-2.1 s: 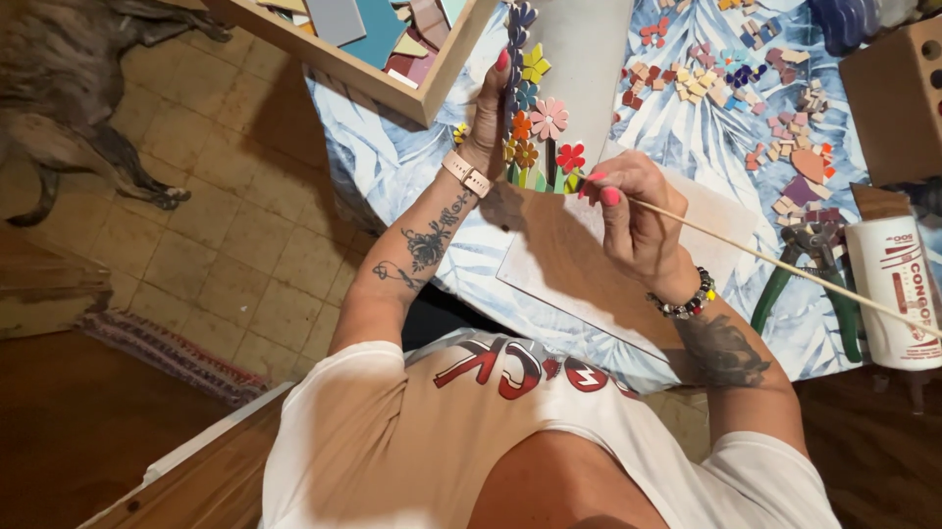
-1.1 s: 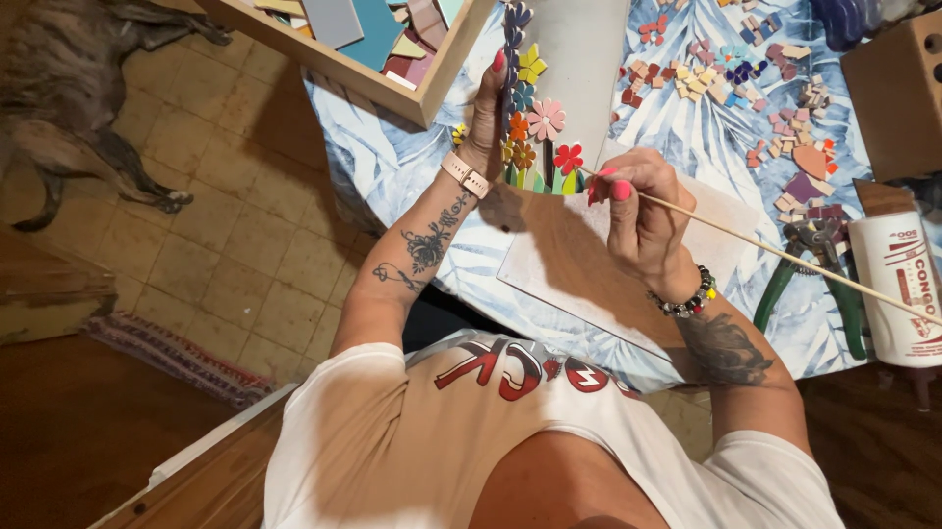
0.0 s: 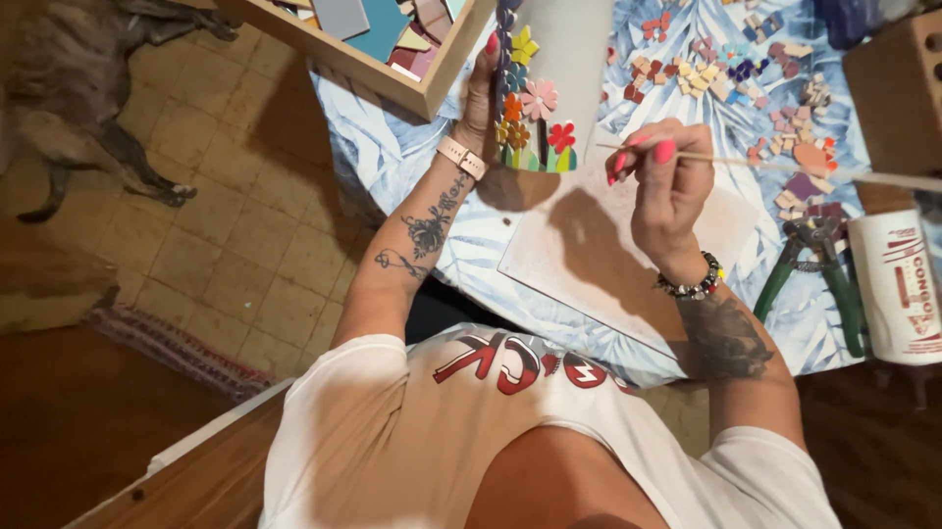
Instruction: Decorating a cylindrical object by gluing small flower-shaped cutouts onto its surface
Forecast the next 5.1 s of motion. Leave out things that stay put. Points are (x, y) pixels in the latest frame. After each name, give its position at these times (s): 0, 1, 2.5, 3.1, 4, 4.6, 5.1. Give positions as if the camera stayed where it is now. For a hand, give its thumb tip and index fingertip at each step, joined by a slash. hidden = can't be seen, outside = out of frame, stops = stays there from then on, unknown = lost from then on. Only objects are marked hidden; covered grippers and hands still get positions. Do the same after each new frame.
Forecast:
grey cylinder decorated with flowers: (553, 76) (538, 59) (555, 75) (546, 53) (555, 83) stops
long thin wooden stick: (777, 166) (776, 170) hidden (805, 62) (741, 201) (734, 203) (733, 209)
left hand: (488, 53)/(526, 39) (472, 47)/(492, 20) (499, 44)/(549, 23) (479, 32)/(526, 22) (493, 55)/(521, 51) (492, 49)/(534, 40) (495, 47)/(540, 37)
right hand: (662, 142)/(642, 143) (612, 148)/(598, 140) (749, 186)/(745, 211) (750, 116)/(692, 139) (613, 142)/(596, 143) stops

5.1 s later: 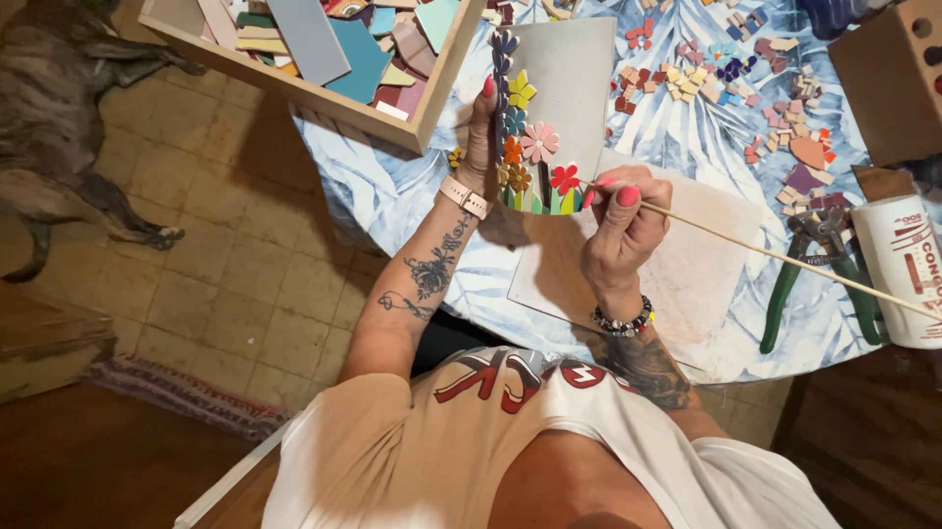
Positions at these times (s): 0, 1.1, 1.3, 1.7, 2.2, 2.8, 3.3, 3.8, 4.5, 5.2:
grey cylinder decorated with flowers: (553, 118) (554, 114) (550, 115) (553, 116) (552, 117) (556, 119) (552, 114) (520, 102) (510, 88) (535, 99)
long thin wooden stick: (765, 251) (775, 252) (775, 268) (775, 277) (778, 268) (779, 275) (748, 221) (801, 162) (753, 210) (814, 106)
left hand: (487, 85)/(531, 67) (488, 91)/(525, 83) (485, 90)/(531, 74) (488, 88)/(529, 76) (491, 90)/(545, 74) (495, 91)/(548, 78) (487, 95)/(518, 88) (443, 79)/(470, 43) (400, 77)/(421, 71) (480, 90)/(472, 53)
right hand: (629, 191)/(609, 187) (638, 195)/(619, 194) (626, 202)/(606, 201) (622, 205)/(600, 201) (624, 200)/(604, 197) (621, 203)/(601, 200) (643, 196)/(623, 198) (670, 209)/(648, 228) (673, 193)/(638, 230) (679, 179)/(642, 215)

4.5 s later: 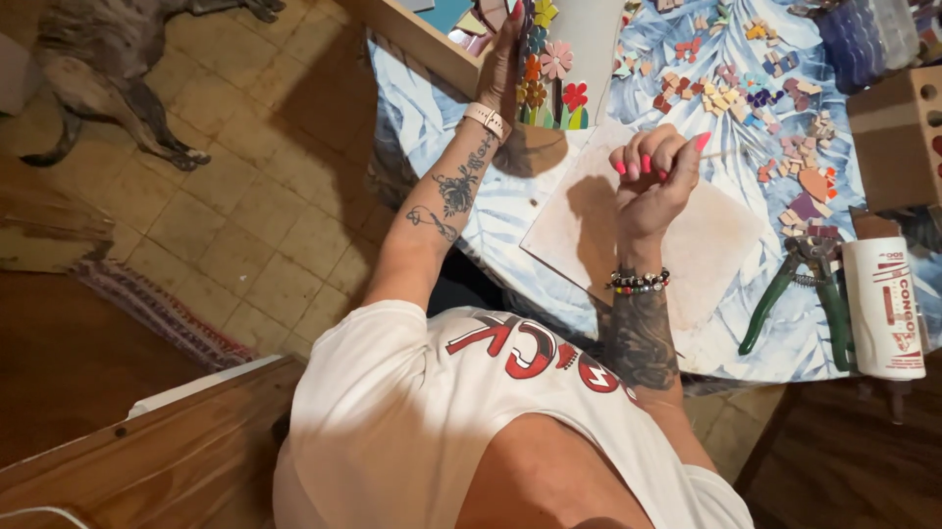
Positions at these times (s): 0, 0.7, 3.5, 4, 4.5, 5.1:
grey cylinder decorated with flowers: (568, 56) (591, 59) hidden hidden (773, 31) (749, 36)
long thin wooden stick: (765, 150) (826, 73) (807, 148) stops
left hand: (477, 21)/(495, 22) (548, 36)/(548, 8) (632, 59)/(632, 62) (662, 123)/(646, 141) (665, 236)/(651, 207) (659, 241)/(641, 217)

